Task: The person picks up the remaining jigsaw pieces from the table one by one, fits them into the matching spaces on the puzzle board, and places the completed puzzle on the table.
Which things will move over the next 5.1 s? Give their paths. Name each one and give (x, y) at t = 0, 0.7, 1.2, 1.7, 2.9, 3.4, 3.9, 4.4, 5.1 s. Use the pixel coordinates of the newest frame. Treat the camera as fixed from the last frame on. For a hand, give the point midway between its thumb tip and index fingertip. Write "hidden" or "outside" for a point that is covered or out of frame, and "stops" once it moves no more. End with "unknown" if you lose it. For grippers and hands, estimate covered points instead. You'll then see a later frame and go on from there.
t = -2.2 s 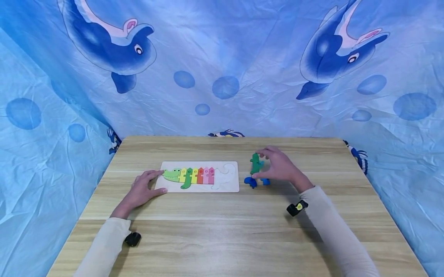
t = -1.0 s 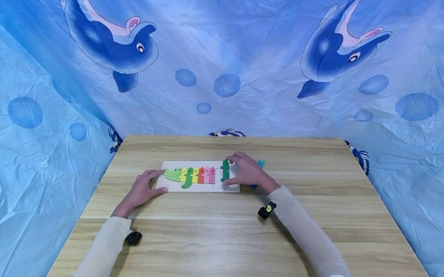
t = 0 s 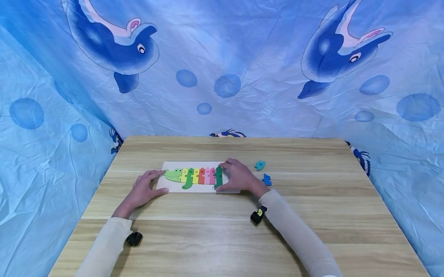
right hand: (213, 179) (212, 180) (212, 180) (213, 178) (253, 170) (262, 178) (264, 181) stops

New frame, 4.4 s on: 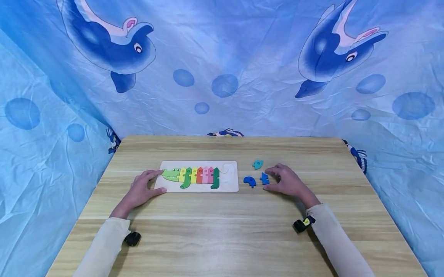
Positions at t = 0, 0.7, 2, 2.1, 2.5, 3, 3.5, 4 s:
blue body puzzle piece: (265, 178) (265, 178) (241, 172) (239, 173) (233, 173) (226, 173) (223, 174) (222, 176)
right hand: (261, 181) (261, 182) (237, 175) (235, 176) (228, 177) (221, 177) (218, 178) (218, 180)

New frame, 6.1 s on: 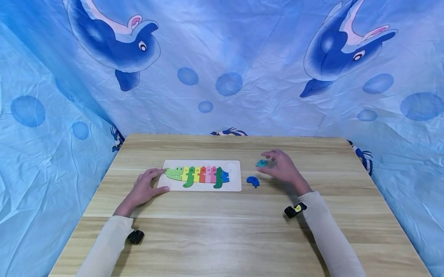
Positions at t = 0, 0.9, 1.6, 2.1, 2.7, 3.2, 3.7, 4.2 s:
teal puzzle piece: (262, 164) (261, 164) (260, 164) (263, 163) (259, 161) (248, 165) (239, 169) (234, 173)
right hand: (256, 163) (256, 165) (256, 166) (258, 165) (254, 164) (242, 168) (233, 173) (228, 176)

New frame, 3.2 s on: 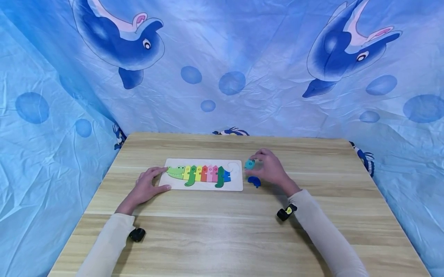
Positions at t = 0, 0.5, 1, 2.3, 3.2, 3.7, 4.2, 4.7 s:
teal puzzle piece: (250, 165) (241, 169) (236, 172) stops
right hand: (244, 168) (235, 172) (230, 175) (228, 178) (248, 170) (252, 179) (253, 182) (252, 184)

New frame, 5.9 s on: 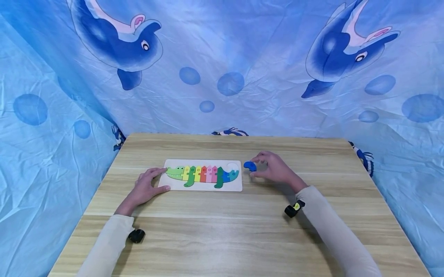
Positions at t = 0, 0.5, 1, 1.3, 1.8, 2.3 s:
dark blue curved tail puzzle piece: (250, 165) (243, 160) (237, 160) (234, 161) (234, 164) (234, 165)
right hand: (247, 170) (240, 165) (233, 164) (230, 166) stops

